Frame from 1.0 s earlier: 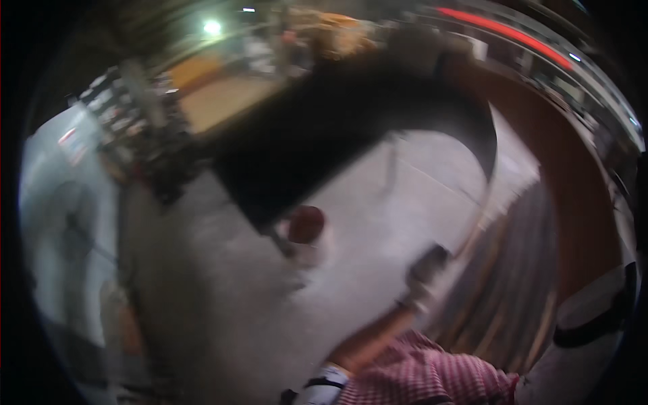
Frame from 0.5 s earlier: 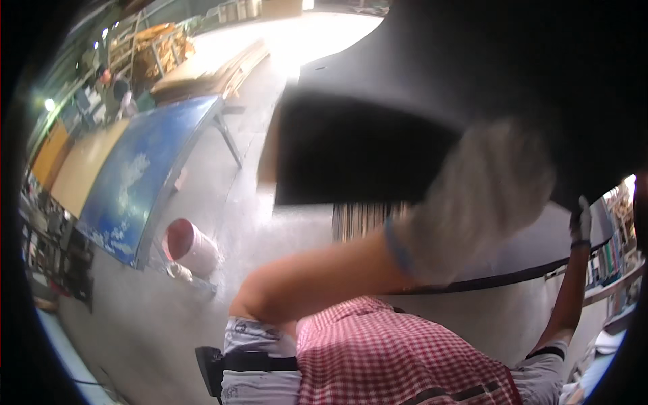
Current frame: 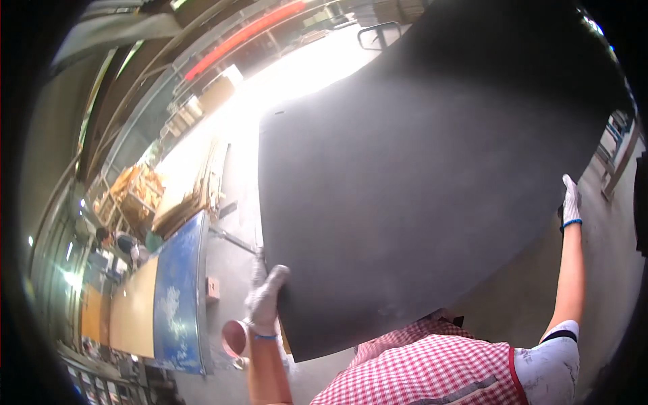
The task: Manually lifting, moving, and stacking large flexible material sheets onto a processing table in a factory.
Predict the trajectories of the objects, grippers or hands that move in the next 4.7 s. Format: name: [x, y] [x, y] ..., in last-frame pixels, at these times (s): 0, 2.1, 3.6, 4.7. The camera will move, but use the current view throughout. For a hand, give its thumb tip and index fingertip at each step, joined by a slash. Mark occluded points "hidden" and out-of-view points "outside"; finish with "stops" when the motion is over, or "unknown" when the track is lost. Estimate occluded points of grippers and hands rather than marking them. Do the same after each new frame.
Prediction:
large black and tan sheet: [425, 177] [205, 193] stops
large black and tan sheet: [134, 309] [134, 309] [206, 204] [382, 170]
left hand: [284, 271]/[268, 251] [259, 389]/[264, 390] [155, 242]/[155, 258] [296, 327]/[272, 298]
right hand: [567, 177]/[565, 179] [229, 221]/[218, 215] [536, 47]/[531, 48] [561, 163]/[576, 170]

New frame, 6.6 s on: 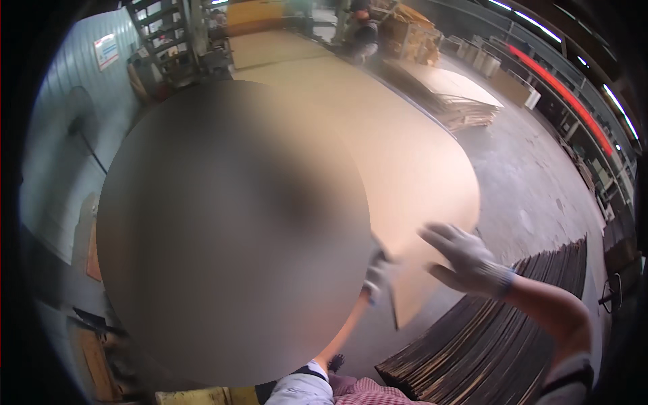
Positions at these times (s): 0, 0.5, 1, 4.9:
large black and tan sheet: [380, 152] [585, 160] hidden hidden
large black and tan sheet: [273, 47] [273, 47] [273, 47] [625, 284]
left hand: [391, 273]/[391, 261] [482, 339]/[480, 337] unknown
right hand: [438, 267]/[429, 233] [595, 87]/[597, 94] unknown

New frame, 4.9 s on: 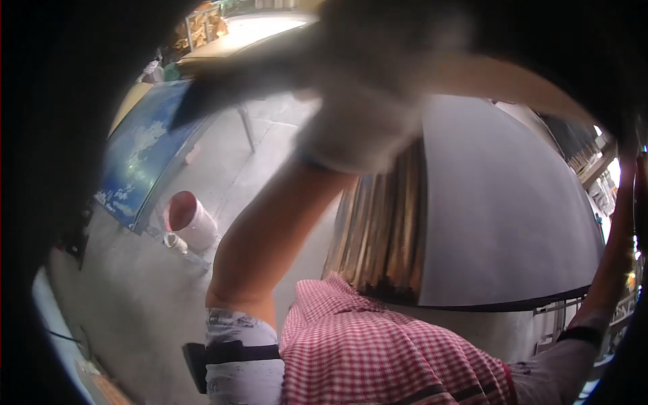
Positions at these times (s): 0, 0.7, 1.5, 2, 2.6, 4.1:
large black and tan sheet: [446, 56] [443, 193] [466, 204] [440, 174] stops
large black and tan sheet: [130, 103] [130, 103] [130, 103] [130, 103] [130, 103] [394, 64]
left hand: [421, 85]/[418, 65] [429, 300]/[442, 287] [401, 232]/[382, 208] [385, 227]/[376, 210] [189, 290]/[195, 290] [506, 135]/[517, 100]
right hand: [629, 162]/[625, 154] [554, 295]/[552, 293] unknown

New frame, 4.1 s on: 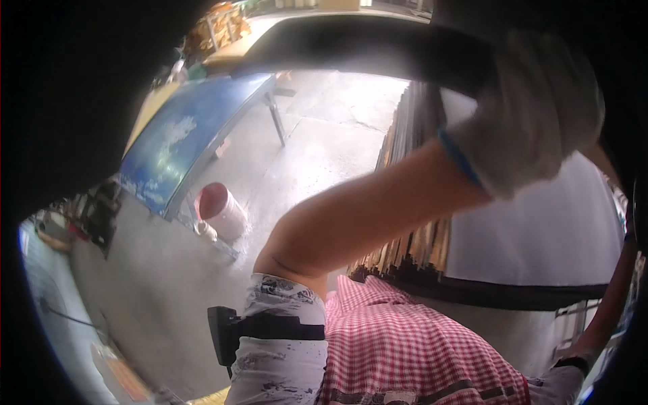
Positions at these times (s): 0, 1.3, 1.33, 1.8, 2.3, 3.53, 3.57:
large black and tan sheet: [435, 51] [495, 179] [492, 179] [480, 127] stops
left hand: [563, 109]/[569, 77] [449, 218]/[426, 184] [445, 216]/[424, 179] [392, 212]/[382, 198] [273, 318]/[275, 322] [207, 217]/[212, 221] [211, 212]/[216, 216]

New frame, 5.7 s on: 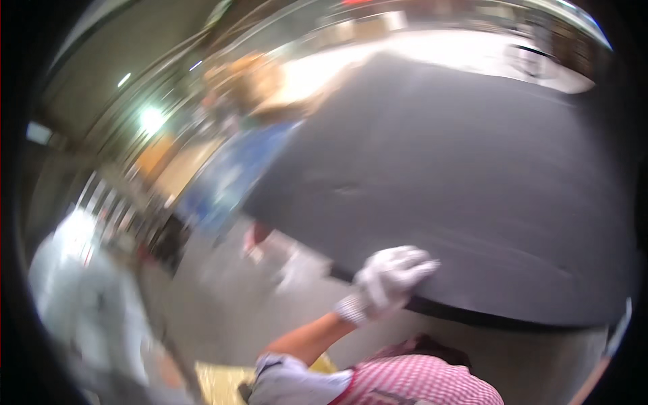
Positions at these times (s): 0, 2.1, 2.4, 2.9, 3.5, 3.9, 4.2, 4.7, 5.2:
large black and tan sheet: [456, 187] [523, 83] [523, 83] [523, 83] [523, 83] [523, 83] [523, 83] hidden hidden
rusty rectangular metal frame: hidden [632, 212] [632, 212] [632, 212] [632, 212] [635, 171] [627, 177] [597, 159] [567, 147]
left hand: [414, 282]/[436, 262] [486, 119]/[478, 111] [495, 105]/[487, 98] [539, 112]/[539, 97] [542, 117]/[539, 107] [600, 172]/[598, 174] [614, 165]/[612, 175] [597, 164]/[589, 176] [568, 160]/[566, 163]

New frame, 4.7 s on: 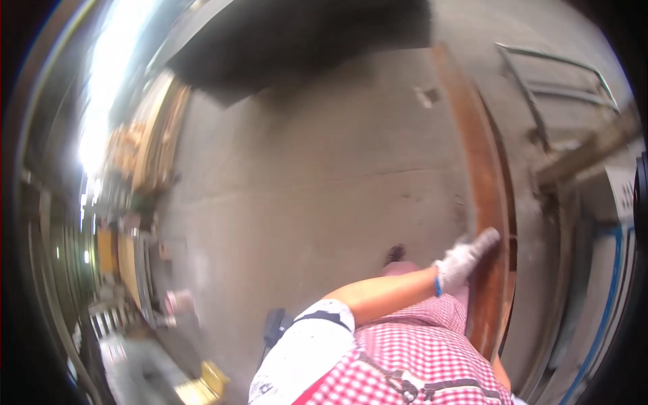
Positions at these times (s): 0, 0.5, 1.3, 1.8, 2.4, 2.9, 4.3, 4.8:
rusty rectangular metal frame: [491, 233] [233, 312] [205, 346] [240, 332] [254, 332] [274, 326] [286, 322] [286, 322]
left hand: [494, 234]/[467, 240] [297, 291]/[316, 273] [199, 345]/[212, 337] [236, 354]/[245, 354] [268, 357]/[273, 363] [270, 356]/[280, 359] [233, 387]/[236, 385] [232, 378]/[235, 376]
right hand: [488, 288]/[475, 287] [429, 306]/[418, 311] [291, 323]/[289, 329] [307, 332]/[299, 338] [315, 327]/[313, 330] [319, 335]/[324, 339] [310, 404]/[315, 403] outside/[301, 404]

